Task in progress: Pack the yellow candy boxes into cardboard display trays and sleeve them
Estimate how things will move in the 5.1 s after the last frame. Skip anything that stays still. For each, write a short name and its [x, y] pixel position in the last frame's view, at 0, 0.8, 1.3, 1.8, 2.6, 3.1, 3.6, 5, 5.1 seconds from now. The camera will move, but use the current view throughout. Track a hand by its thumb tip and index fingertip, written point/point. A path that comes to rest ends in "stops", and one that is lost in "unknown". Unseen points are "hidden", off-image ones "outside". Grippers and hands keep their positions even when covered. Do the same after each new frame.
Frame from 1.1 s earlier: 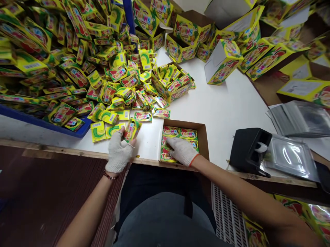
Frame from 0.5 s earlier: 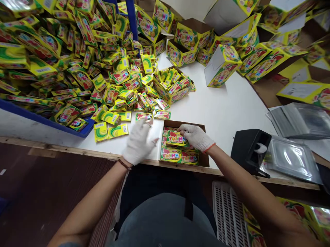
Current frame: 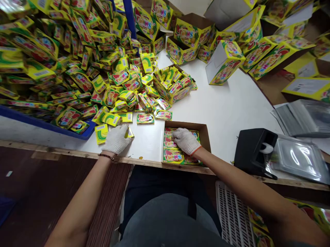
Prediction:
yellow candy box: [126, 133] [181, 129] [171, 130] stops
yellow candy box: [145, 118] [148, 119] [150, 122] [173, 125] [174, 152] [172, 154] stops
yellow candy box: [111, 119] [111, 119] [111, 119] [111, 119] [117, 121] [154, 131] [192, 160] [188, 157] [189, 155]
yellow candy box: [102, 133] [102, 133] [102, 133] [102, 133] [105, 139] [100, 140] stops
left hand: [132, 138]/[129, 129] [152, 121]/[151, 116] [151, 126]/[147, 120] [164, 137]/[169, 123] [122, 124]/[118, 120] [158, 128]/[151, 117] [198, 148]/[195, 128] [158, 115]/[163, 114] [160, 115]/[163, 111]
right hand: [174, 139]/[172, 141] [187, 125]/[185, 123] [175, 130]/[175, 129] [179, 126]/[172, 126] [179, 149]/[179, 149] [175, 144]/[173, 147] [192, 146]/[178, 143] [191, 158]/[186, 156] [189, 154]/[186, 154]

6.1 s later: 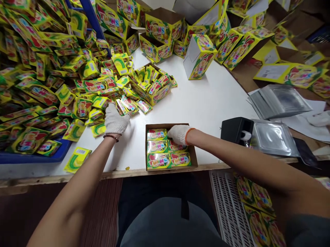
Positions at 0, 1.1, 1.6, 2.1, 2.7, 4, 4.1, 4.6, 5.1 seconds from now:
yellow candy box: [78, 160] [78, 160] [78, 160] [78, 160] [78, 160] [78, 160] [78, 160] [78, 160] [85, 158]
yellow candy box: [120, 108] [167, 121] [173, 134] [171, 134] hidden hidden hidden hidden hidden
yellow candy box: [131, 106] [131, 106] [131, 106] [131, 106] [152, 127] [156, 147] stops
yellow candy box: [99, 129] [99, 129] [99, 129] [99, 129] [99, 129] [161, 126] [157, 127] [159, 133] [155, 133]
left hand: [130, 113]/[117, 105] [169, 135]/[174, 136] [173, 157]/[170, 152] [150, 128]/[153, 122] [154, 139]/[142, 116] [128, 140]/[125, 132] [134, 143]/[129, 131] [137, 137]/[139, 127] [92, 162]/[83, 154]
right hand: [174, 143]/[171, 139] [172, 126]/[165, 123] [177, 130]/[175, 130] [176, 138]/[172, 136] [156, 129]/[153, 118] [157, 125]/[159, 118] [153, 126]/[156, 120] [165, 131]/[160, 129] [163, 135]/[158, 134]

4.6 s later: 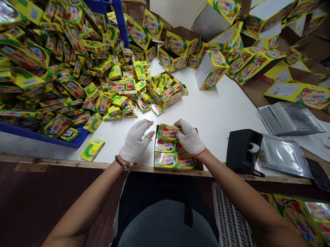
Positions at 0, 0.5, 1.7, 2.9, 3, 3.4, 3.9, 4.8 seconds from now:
yellow candy box: [92, 149] [99, 146] [169, 148] [181, 160] [182, 161] [186, 160] stops
yellow candy box: hidden hidden hidden [131, 103] [150, 113] [189, 127] [181, 146] [192, 146]
yellow candy box: hidden hidden hidden hidden hidden hidden [129, 106] [179, 121]
left hand: [151, 132]/[153, 124] [105, 151]/[98, 143] [178, 149]/[175, 141] [125, 102]/[123, 102] [138, 110]/[135, 111] [181, 141]/[177, 136] [133, 115]/[132, 112] [177, 143]/[182, 141]
right hand: [176, 131]/[171, 129] [172, 136]/[168, 135] [177, 146]/[170, 143] [188, 165]/[183, 165] [186, 164]/[182, 164] [191, 122]/[181, 117] [179, 143]/[176, 141] unknown

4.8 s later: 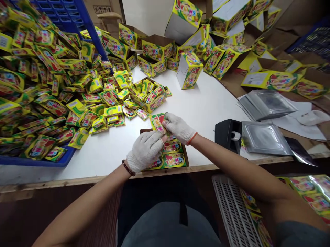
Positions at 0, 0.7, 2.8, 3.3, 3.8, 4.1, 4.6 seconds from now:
yellow candy box: [160, 125] [174, 135] hidden hidden [168, 139] [168, 139] hidden
yellow candy box: hidden hidden hidden [132, 152] [148, 165] stops
yellow candy box: hidden hidden hidden [99, 150] [114, 140] [121, 138] [138, 148]
left hand: [161, 146]/[166, 143] [172, 148]/[173, 139] unknown

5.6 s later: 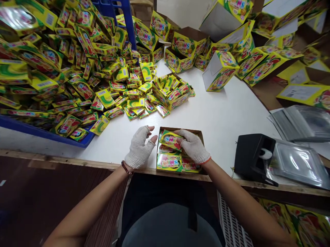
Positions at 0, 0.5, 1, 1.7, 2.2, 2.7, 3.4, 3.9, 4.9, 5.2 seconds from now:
yellow candy box: [172, 140] [176, 142] [174, 136] [165, 148] [168, 147] [168, 147] [168, 147] [168, 147] hidden hidden
yellow candy box: hidden hidden hidden [139, 112] [137, 110] [170, 133] stops
yellow candy box: hidden hidden hidden hidden hidden hidden hidden hidden [173, 136] [192, 161]
left hand: [155, 136]/[154, 128] [178, 139]/[179, 134] [184, 187]/[186, 168] [143, 127]/[145, 121] [136, 112]/[135, 111] [165, 128]/[167, 129] [162, 133]/[163, 132] [156, 135]/[159, 127] [169, 142]/[169, 140] [157, 140]/[157, 132]
right hand: [176, 140]/[171, 135] [181, 137]/[173, 128] [179, 139]/[177, 134] [164, 155]/[165, 142] [167, 149]/[166, 136] [178, 130]/[174, 127] [179, 136]/[173, 133] [176, 147]/[179, 131] [181, 143]/[170, 135] [194, 156]/[192, 158]

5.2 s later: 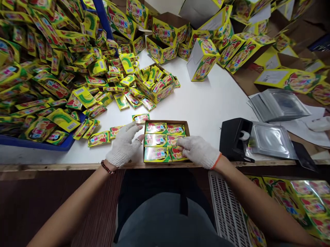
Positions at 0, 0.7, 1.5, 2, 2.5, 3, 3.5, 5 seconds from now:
yellow candy box: [117, 132] [123, 127] [172, 139] [171, 141] [172, 140] [174, 140] [174, 140] hidden
yellow candy box: [98, 139] [98, 139] [98, 139] [105, 144] [155, 128] [171, 127] [170, 128] hidden
left hand: [142, 136]/[141, 128] [127, 132]/[121, 123] [161, 143]/[161, 125] [107, 149]/[106, 142] [153, 138]/[146, 114] [162, 137]/[163, 127] [139, 124]/[141, 117] [124, 143]/[117, 131]
right hand: [180, 146]/[179, 149] [171, 155]/[168, 148] [177, 132]/[171, 131] [175, 142]/[172, 136] [162, 133]/[160, 122] [174, 123]/[171, 124] [170, 129]/[168, 116] unknown

